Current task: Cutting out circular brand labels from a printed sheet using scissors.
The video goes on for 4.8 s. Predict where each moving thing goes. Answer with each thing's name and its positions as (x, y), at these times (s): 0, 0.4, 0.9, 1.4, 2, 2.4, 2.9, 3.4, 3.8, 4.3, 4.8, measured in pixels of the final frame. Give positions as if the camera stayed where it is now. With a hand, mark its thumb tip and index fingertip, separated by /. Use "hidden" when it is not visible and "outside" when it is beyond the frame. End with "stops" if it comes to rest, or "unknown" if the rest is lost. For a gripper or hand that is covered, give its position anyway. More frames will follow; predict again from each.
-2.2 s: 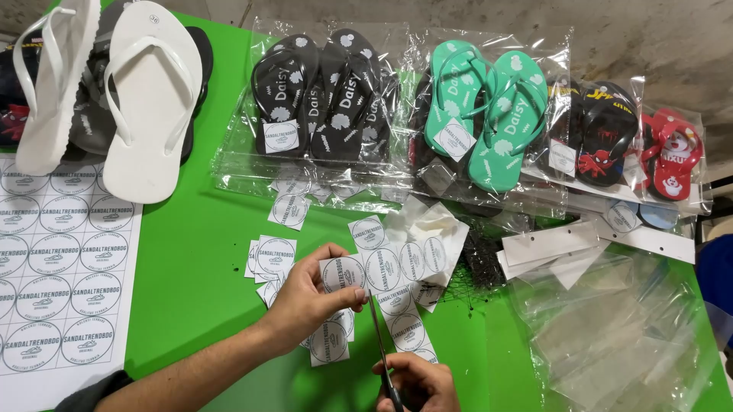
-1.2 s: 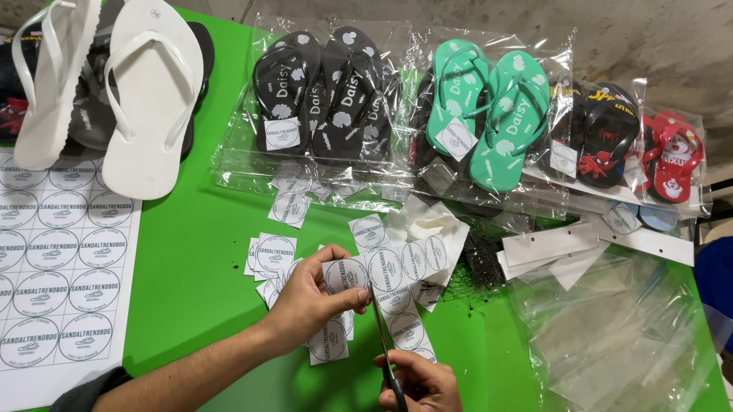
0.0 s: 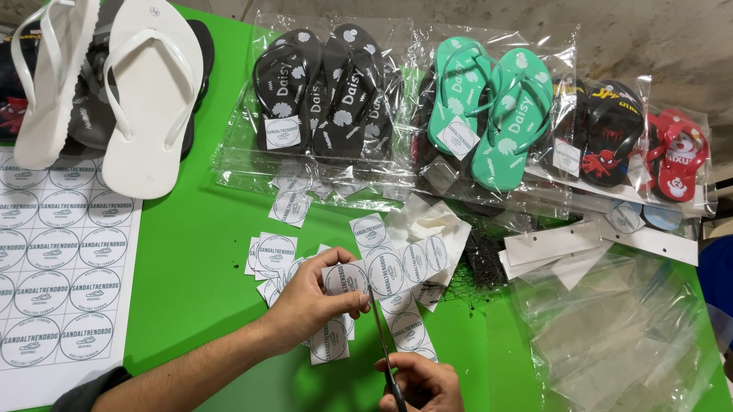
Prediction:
paper strip of round brand labels: (385, 270) (385, 274) (385, 275) (386, 281) (390, 287) (388, 287) (388, 289) (389, 291) (429, 298) stops
single square brand label: hidden hidden hidden hidden hidden hidden hidden hidden (353, 309) (344, 295) hidden
left hand: (368, 300)/(359, 272) (370, 304)/(360, 279) (367, 296)/(362, 278) (368, 298)/(359, 283) (370, 304)/(372, 286) (369, 305)/(371, 281) (373, 308)/(374, 288) (370, 311)/(375, 290) (368, 311)/(375, 296) (364, 292)/(364, 285) (348, 303)/(394, 288)

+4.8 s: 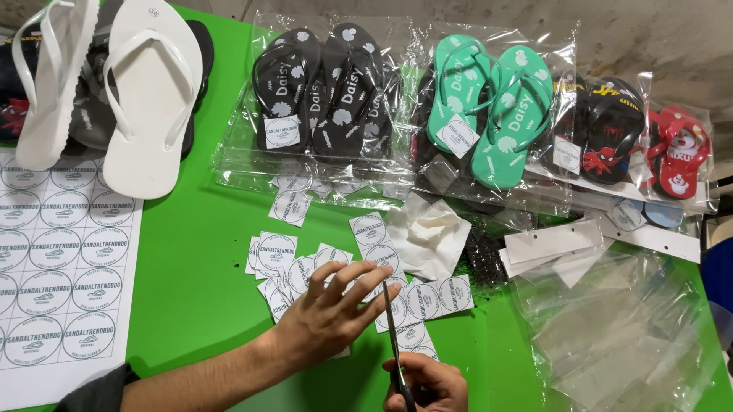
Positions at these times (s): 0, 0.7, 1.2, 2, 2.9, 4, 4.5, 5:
paper strip of round brand labels: (423, 301) (412, 303) (408, 301) (403, 288) (373, 253) (380, 272) (378, 268) (374, 266)
left hand: (349, 300)/(394, 285) (376, 318)/(373, 298) (350, 298)/(363, 302) (358, 290)/(366, 251) (350, 268)/(338, 265) (366, 289)/(352, 285) stops
right hand: (386, 396)/(385, 365) (385, 394)/(386, 364) (387, 397)/(386, 364) (381, 398)/(383, 365) (371, 394)/(376, 369) (380, 393)/(380, 361) stops

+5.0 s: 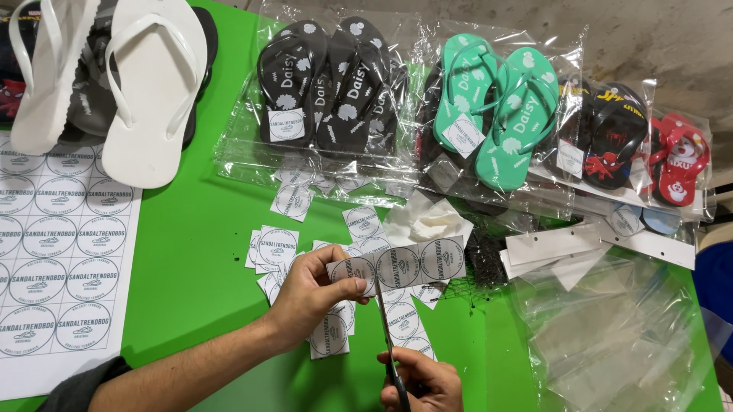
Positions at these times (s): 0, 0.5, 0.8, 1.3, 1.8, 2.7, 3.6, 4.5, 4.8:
paper strip of round brand labels: (397, 267) (391, 266) (389, 269) (393, 276) (394, 277) (387, 276) (390, 281) (380, 286) (386, 289)

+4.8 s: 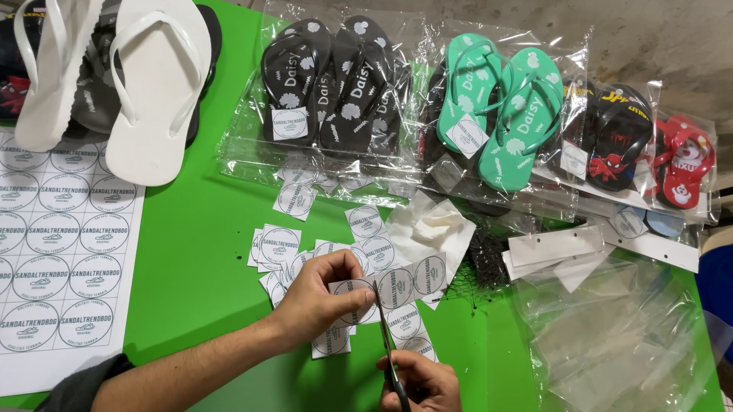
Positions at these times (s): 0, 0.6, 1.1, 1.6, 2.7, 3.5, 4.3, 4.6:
paper strip of round brand labels: (389, 290) (383, 292) (384, 291) (409, 287) (402, 307) (385, 242) (375, 269) (368, 263)
left hand: (375, 295)/(358, 288) (375, 301)/(362, 294) (371, 295)/(361, 287) (369, 299)/(355, 300) (375, 298)/(360, 284) (349, 257)/(344, 254) (352, 267)/(348, 248) (355, 270)/(348, 260)
right hand: (381, 393)/(378, 364) (383, 393)/(380, 365) (380, 393)/(379, 364) (377, 394)/(375, 364) (372, 393)/(376, 365) (374, 394)/(381, 363) (366, 398)/(374, 368) (366, 396)/(374, 365)

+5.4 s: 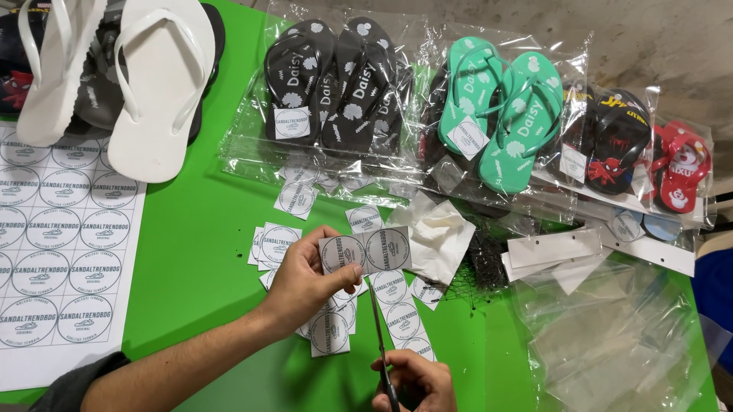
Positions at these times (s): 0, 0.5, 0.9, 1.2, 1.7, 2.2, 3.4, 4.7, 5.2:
paper strip of round brand labels: (364, 253) (369, 266) (369, 267) (367, 265) (366, 265) (365, 267) (371, 272) (373, 279) (375, 284)
left hand: (361, 270)/(348, 256) (367, 283)/(355, 269) (367, 283)/(355, 275) (368, 283)/(355, 275) (368, 278)/(364, 274) (367, 280)/(364, 269) (372, 284)/(368, 288) (376, 292)/(368, 304) (372, 298)/(358, 259)

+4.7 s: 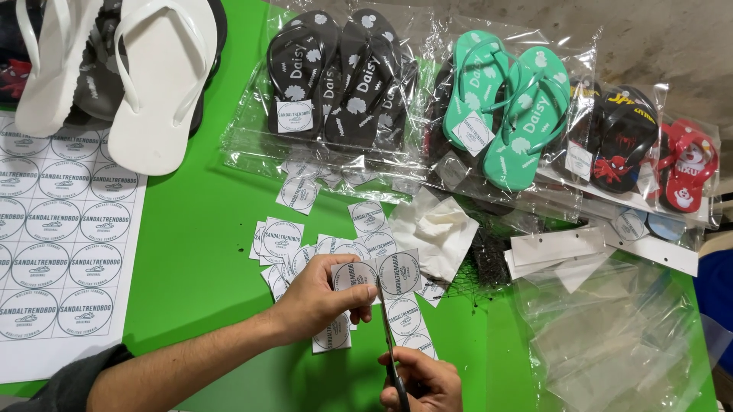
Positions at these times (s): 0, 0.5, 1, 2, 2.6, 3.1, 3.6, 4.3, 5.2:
paper strip of round brand labels: (376, 277) (377, 282) (376, 285) (377, 292) (380, 296) (377, 294) (379, 297) (349, 291) (344, 279)
left hand: (379, 290)/(371, 302) (375, 296)/(360, 256) (374, 280)/(358, 287) (376, 289)/(360, 296) (377, 293)/(360, 299) (377, 290)/(360, 298) (378, 294)/(361, 301) (367, 283)/(354, 288) (344, 285)/(351, 254)

